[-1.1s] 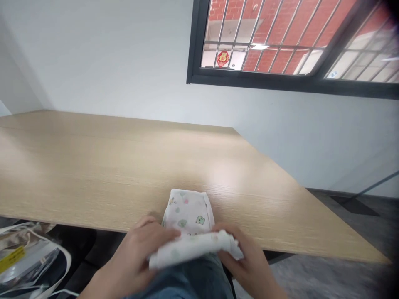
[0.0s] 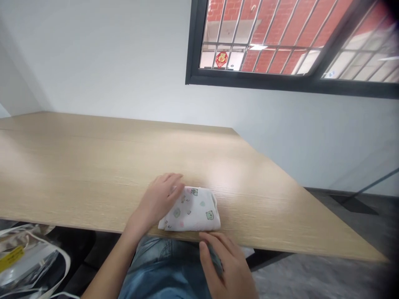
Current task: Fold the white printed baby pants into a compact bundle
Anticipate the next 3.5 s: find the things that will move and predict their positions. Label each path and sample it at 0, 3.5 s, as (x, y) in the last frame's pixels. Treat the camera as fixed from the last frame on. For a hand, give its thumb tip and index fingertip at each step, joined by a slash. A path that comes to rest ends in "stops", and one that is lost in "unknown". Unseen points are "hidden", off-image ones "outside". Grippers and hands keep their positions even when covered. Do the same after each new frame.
white printed baby pants: (191, 208) (185, 184)
left hand: (182, 184)/(183, 180) (169, 157)/(174, 135)
right hand: (207, 246)/(198, 243) (235, 182)/(228, 155)

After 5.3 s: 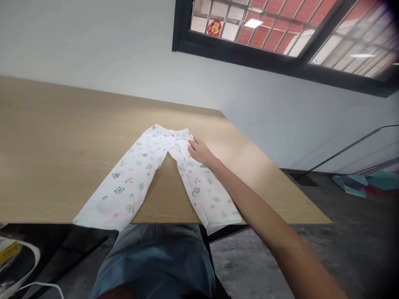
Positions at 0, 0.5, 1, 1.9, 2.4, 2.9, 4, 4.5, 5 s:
white printed baby pants: (170, 154) (170, 154) (170, 154) (170, 154) (170, 154) (172, 152) (173, 184) (173, 183) (175, 181)
right hand: (189, 145)/(187, 144) (190, 146)/(187, 143) (185, 146)/(180, 140) (178, 149)/(173, 141) (185, 146)/(178, 141) (195, 144)/(189, 143) (171, 147)/(165, 144) (165, 141)/(162, 138) (177, 240)/(169, 203)

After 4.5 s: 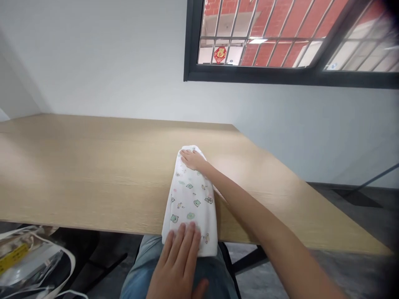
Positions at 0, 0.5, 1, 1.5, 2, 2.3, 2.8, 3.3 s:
white printed baby pants: (190, 199) (193, 198) (189, 195) (186, 193) (184, 197) (184, 197) (186, 233) (190, 208)
left hand: (201, 262)/(200, 229) (170, 227)/(187, 225) unknown
right hand: (181, 159)/(178, 157) (198, 259)/(188, 219) unknown

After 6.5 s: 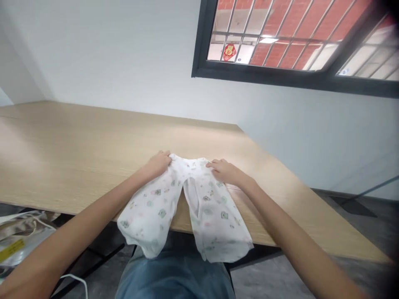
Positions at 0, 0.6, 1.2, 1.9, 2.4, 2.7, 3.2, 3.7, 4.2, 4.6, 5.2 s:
white printed baby pants: (186, 187) (190, 170) (189, 171) (189, 171) (191, 168) (192, 168) (158, 187) (157, 186) (157, 186) (167, 182) (172, 213)
left hand: (172, 164)/(173, 163) (175, 164)/(177, 156) (148, 243)/(151, 213) (271, 265)/(247, 217) (259, 246)/(262, 241) (226, 229)/(231, 233) (128, 220)/(131, 213) (165, 188)/(167, 177) (125, 229)/(148, 207) (139, 220)/(154, 211) (167, 180)/(170, 178)
right hand: (215, 169)/(206, 168) (207, 160)/(202, 157) (175, 153)/(171, 150) (207, 167)/(200, 161) (212, 158)/(209, 156) (209, 143)/(206, 148) (165, 155)/(160, 159) (160, 169)/(154, 170) (163, 174)/(163, 169) (163, 227)/(161, 218) (189, 188)/(182, 179)

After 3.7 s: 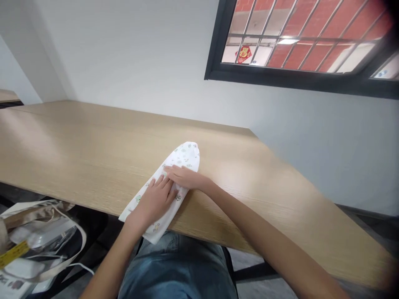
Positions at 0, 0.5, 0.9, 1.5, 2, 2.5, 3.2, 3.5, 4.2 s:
white printed baby pants: (165, 189) (165, 189) (176, 184) (182, 217) (182, 193) (182, 193) (189, 206) (189, 198) (193, 199)
left hand: (173, 189)/(176, 178) (132, 226)/(156, 206) (146, 219)/(161, 211) (178, 182)/(180, 180) (195, 197)/(207, 188) (197, 162)/(202, 156) (171, 200)/(170, 212) (176, 187)/(171, 169) (180, 174)/(182, 171)
right hand: (169, 170)/(163, 170) (172, 175)/(171, 170) (170, 228)/(168, 219) (199, 192)/(192, 182) (182, 219)/(177, 209) (189, 247)/(174, 230) (208, 214)/(206, 200) (202, 186)/(203, 176) (208, 234)/(199, 241)

